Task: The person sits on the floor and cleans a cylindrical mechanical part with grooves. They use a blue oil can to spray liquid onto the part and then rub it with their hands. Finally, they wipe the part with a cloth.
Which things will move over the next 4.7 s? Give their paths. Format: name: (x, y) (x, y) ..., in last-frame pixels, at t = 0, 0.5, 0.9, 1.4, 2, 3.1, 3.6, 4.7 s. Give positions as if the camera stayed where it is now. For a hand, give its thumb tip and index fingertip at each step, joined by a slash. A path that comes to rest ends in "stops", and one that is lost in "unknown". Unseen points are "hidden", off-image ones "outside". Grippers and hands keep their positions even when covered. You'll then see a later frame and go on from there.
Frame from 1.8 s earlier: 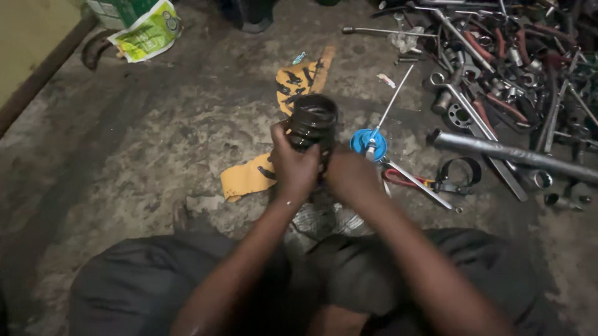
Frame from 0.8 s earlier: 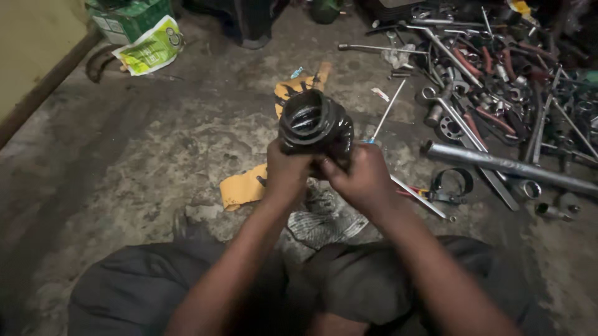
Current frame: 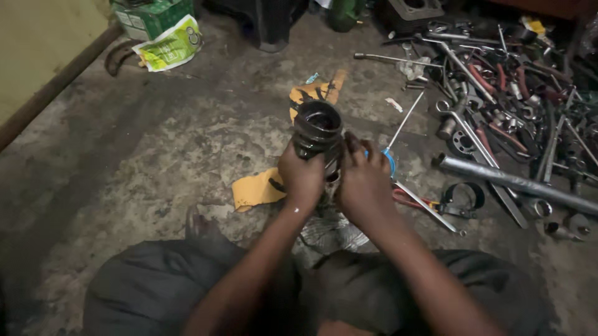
black ribbed rubber boot: (319, 140) (309, 140) (319, 131) (316, 137) (318, 131) (315, 121) (327, 113) (329, 129)
left hand: (319, 152)/(313, 137) (311, 152)/(303, 138) (329, 140)/(318, 127) (322, 140)/(309, 131) (320, 148)/(301, 133) (324, 137)/(321, 121) (332, 143)/(326, 112) (341, 144)/(325, 126)
right hand: (345, 181)/(345, 142) (319, 184)/(328, 150) (325, 168)/(325, 156) (334, 150)/(348, 152) (333, 173)/(341, 147) (320, 174)/(341, 135) (346, 159)/(347, 137) (355, 159)/(352, 155)

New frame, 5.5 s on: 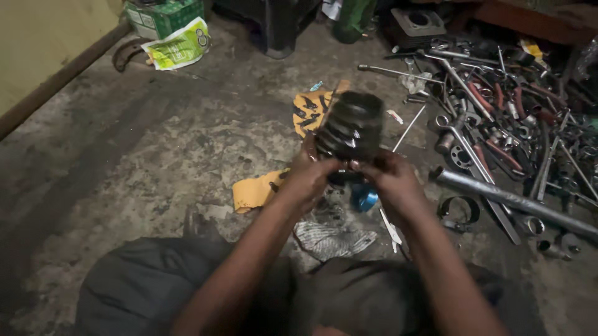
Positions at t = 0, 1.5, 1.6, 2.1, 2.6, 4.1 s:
black ribbed rubber boot: (349, 133) (344, 145) (348, 139) (340, 141) (315, 134) (325, 140)
left hand: (343, 162)/(335, 130) (357, 154)/(345, 129) (359, 152)/(350, 128) (348, 145)/(328, 124) (325, 131)/(304, 127) (336, 144)/(312, 127)
right hand: (359, 170)/(360, 154) (329, 189)/(333, 179) (336, 199)/(336, 184) (347, 184)/(353, 169) (337, 181)/(346, 149) (347, 174)/(357, 146)

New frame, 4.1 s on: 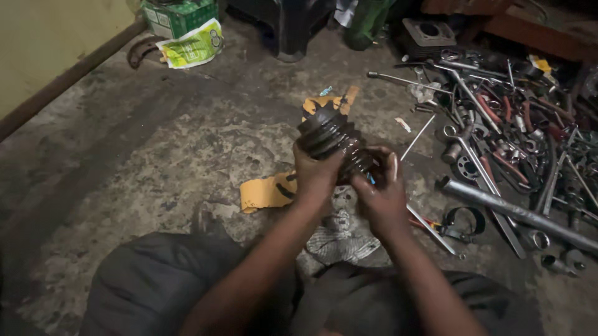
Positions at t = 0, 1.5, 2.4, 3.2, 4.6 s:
black ribbed rubber boot: (335, 142) (312, 143) (279, 143) (269, 142) (274, 150)
left hand: (345, 146)/(321, 128) (323, 136)/(299, 136) (299, 139)/(262, 141) (289, 138)/(252, 146) (291, 144)/(252, 151)
right hand: (356, 176)/(366, 148) (353, 179)/(357, 157) (268, 223)/(274, 202) (264, 229)/(262, 218) (265, 229)/(262, 215)

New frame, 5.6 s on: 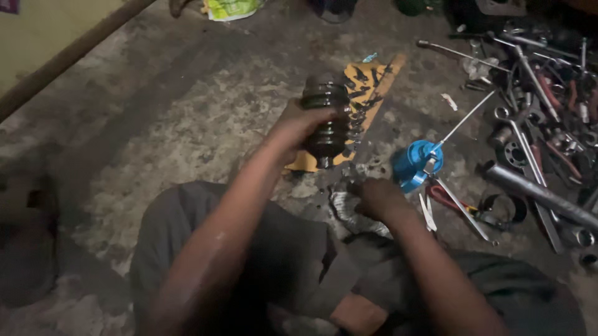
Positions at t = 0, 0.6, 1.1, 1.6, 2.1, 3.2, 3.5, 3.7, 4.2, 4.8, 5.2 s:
black ribbed rubber boot: (325, 121) (366, 151) (355, 131) (351, 129) (354, 161) (363, 150) (388, 149) (393, 148) (378, 162) (376, 161) (380, 167)
dirty white striped cloth: (355, 207) (399, 173) (399, 164) (397, 169) (352, 161) (382, 137) (396, 134) (398, 123) (375, 142) (378, 136) (382, 143)
left hand: (334, 109)/(335, 99) (358, 151)/(367, 128) (343, 127)/(358, 105) (346, 120)/(355, 97) (380, 133)/(387, 123) (319, 91)/(353, 98) (348, 107)/(370, 114) (410, 199)/(400, 138) (337, 112)/(381, 122) (376, 133)/(380, 136) (377, 143)/(372, 145)
right hand: (361, 210)/(355, 194) (409, 146)/(407, 128) (451, 138)/(448, 120) (421, 160)/(407, 139) (373, 165)/(364, 136) (405, 148)/(406, 123) (390, 130)/(422, 112) (423, 112)/(414, 134) (382, 162)/(405, 126) (385, 146)/(396, 134) (388, 144)/(408, 142)

